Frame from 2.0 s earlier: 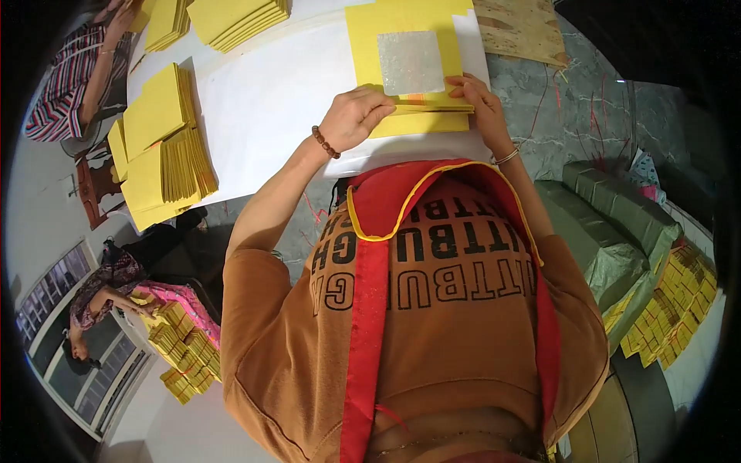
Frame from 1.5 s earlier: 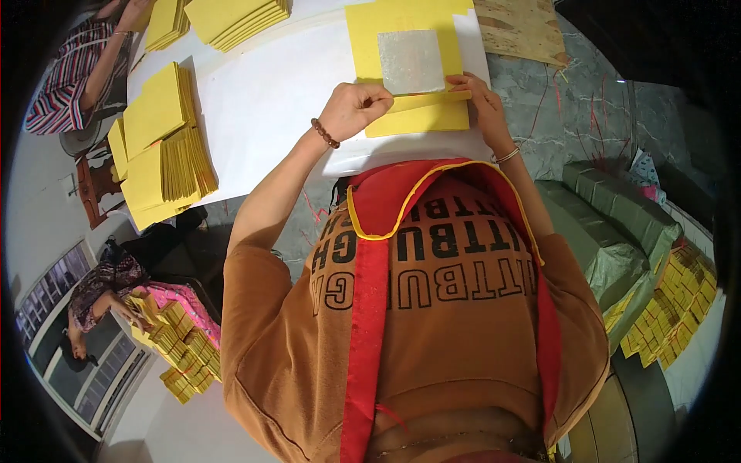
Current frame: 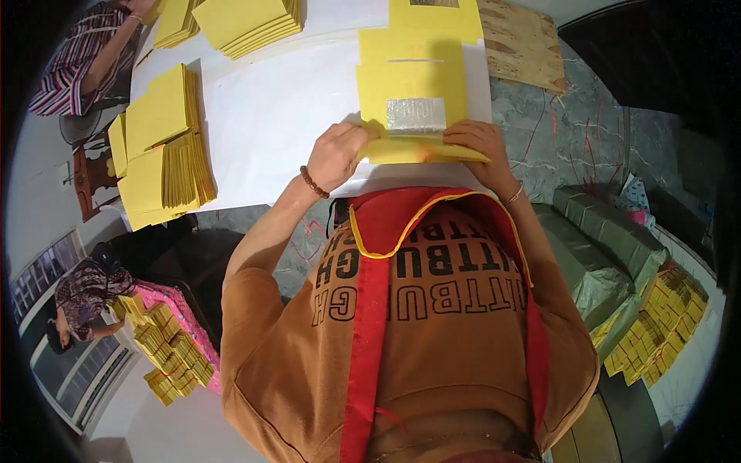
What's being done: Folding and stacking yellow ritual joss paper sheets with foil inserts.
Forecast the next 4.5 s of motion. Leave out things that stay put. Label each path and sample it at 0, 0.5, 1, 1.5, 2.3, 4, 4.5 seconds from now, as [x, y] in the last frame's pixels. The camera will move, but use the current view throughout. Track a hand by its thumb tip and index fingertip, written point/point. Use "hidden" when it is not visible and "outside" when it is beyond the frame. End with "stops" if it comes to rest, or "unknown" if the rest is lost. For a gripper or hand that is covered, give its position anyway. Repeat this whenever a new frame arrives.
bunch of yellow joss paper with foil: [415, 116] [414, 101] [417, 99] [412, 95] [355, 24] [247, 20] [247, 20]
stack of yellow joss paper with silver foil: [410, 46] [410, 46] [410, 46] [410, 46] [410, 46] [410, 46] [418, 93]
left hand: [367, 145]/[377, 134] [369, 104]/[362, 88] [383, 111]/[389, 86] [414, 154]/[421, 114] [309, 54]/[328, 28] [310, 55]/[314, 27] [394, 154]/[394, 143]
right hand: [454, 151]/[450, 136] [449, 115]/[457, 95] [448, 112]/[453, 96] [442, 119]/[464, 93] [465, 118]/[464, 104] [457, 115]/[455, 107] [457, 111]/[454, 104]

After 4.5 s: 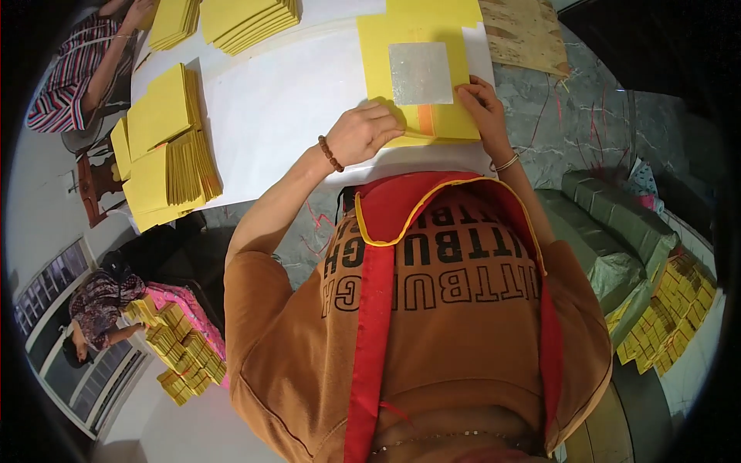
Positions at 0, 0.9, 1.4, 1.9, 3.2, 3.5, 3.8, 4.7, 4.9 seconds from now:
left hand: [399, 138]/[398, 127] [391, 118]/[393, 121] [390, 118]/[393, 120] [391, 121]/[395, 121] [396, 119]/[393, 117] [399, 128]/[399, 120] [398, 136]/[401, 121] [391, 116]/[392, 117] [392, 118]/[395, 117]
right hand: [460, 93]/[457, 87] [476, 89]/[456, 84] [458, 119]/[456, 85] [458, 118]/[457, 83] [474, 101]/[480, 81] [466, 119]/[471, 87] [461, 112]/[469, 81] [476, 91]/[469, 78] [473, 93]/[469, 80]

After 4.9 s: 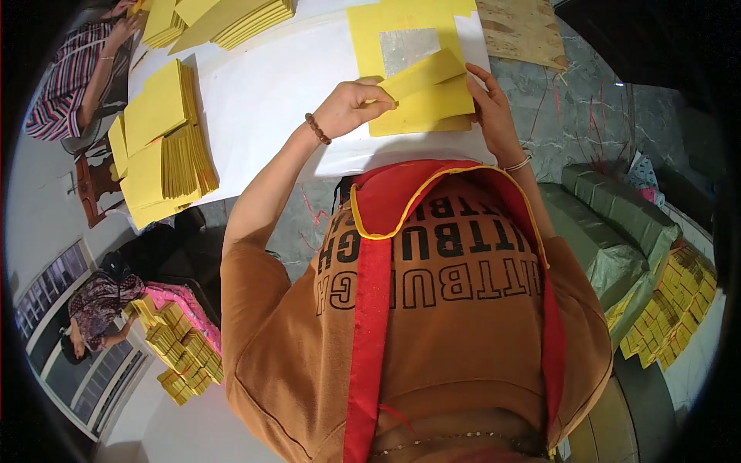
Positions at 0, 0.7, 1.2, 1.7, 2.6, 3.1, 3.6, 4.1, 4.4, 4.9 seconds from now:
left hand: [387, 107]/[390, 106] [386, 93]/[388, 91] [403, 112]/[416, 98] [408, 109]/[412, 98] [405, 103]/[407, 98] [404, 109]/[407, 102] [417, 128]/[427, 102] [409, 112]/[410, 99] [402, 99]/[405, 96] [399, 98]/[402, 95]
right hand: [469, 80]/[464, 68] [477, 97]/[468, 83] [472, 80]/[462, 67] [475, 83]/[469, 71] [470, 105]/[468, 88] [467, 107]/[466, 89] [470, 93]/[467, 77] [476, 90]/[468, 82] [470, 92]/[468, 80] [468, 92]/[464, 81]

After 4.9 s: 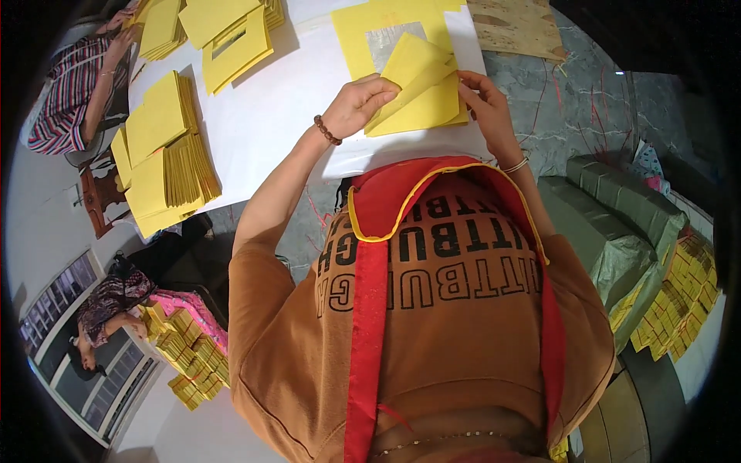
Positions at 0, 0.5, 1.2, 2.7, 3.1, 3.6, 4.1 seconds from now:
left hand: [392, 97]/[394, 94] [397, 101]/[402, 94] [392, 89]/[393, 88] [408, 124]/[408, 89] [408, 121]/[404, 86] [397, 102]/[395, 87] [394, 91]/[398, 84]
right hand: [460, 87]/[457, 76] [461, 84]/[458, 70] [467, 82]/[457, 73] [453, 107]/[451, 98] [455, 99]/[456, 86] [448, 78]/[445, 62] [462, 83]/[458, 69]

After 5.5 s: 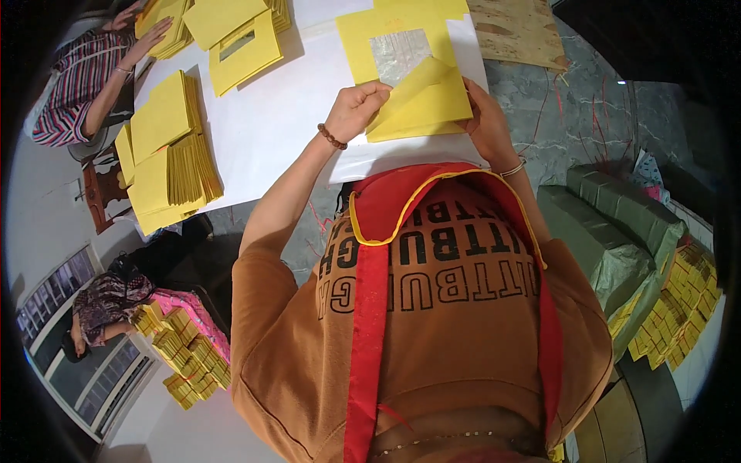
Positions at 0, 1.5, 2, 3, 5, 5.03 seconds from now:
left hand: [384, 93]/[393, 99] [383, 65]/[372, 32] [392, 66]/[394, 45] [417, 53]/[396, 39] [429, 62]/[404, 33] [428, 62]/[404, 33]
right hand: [474, 84]/[452, 77] [452, 103]/[458, 80] [417, 95]/[419, 72] [426, 66]/[402, 55] [401, 106]/[420, 57] [402, 106]/[420, 57]

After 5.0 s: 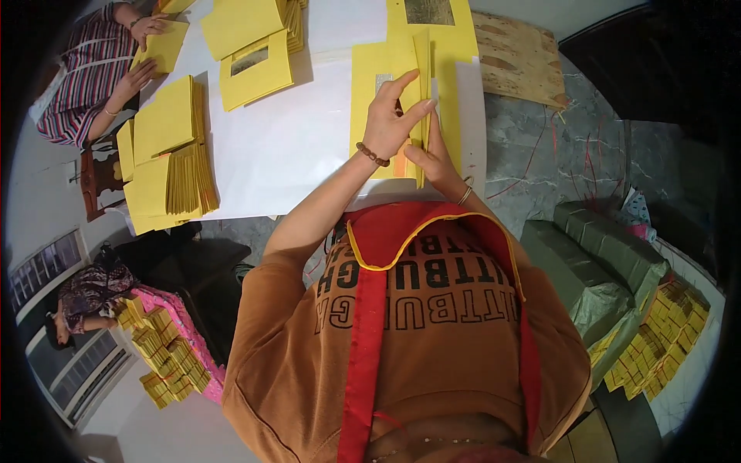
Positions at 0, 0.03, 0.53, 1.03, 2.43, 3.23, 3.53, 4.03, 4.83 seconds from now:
left hand: [434, 107]/[415, 74] [433, 107]/[414, 74] [425, 101]/[416, 73] [429, 105]/[416, 77] [429, 104]/[419, 80] [410, 104]/[407, 96] [417, 100]/[414, 88] [429, 108]/[412, 86] [401, 94]/[395, 64]
right hand: [403, 148]/[426, 98] [403, 148]/[426, 98] [402, 148]/[424, 94] [404, 148]/[426, 95] [399, 153]/[426, 95] [426, 126]/[417, 103] [425, 126]/[419, 98] [423, 128]/[412, 108] [423, 130]/[411, 105]

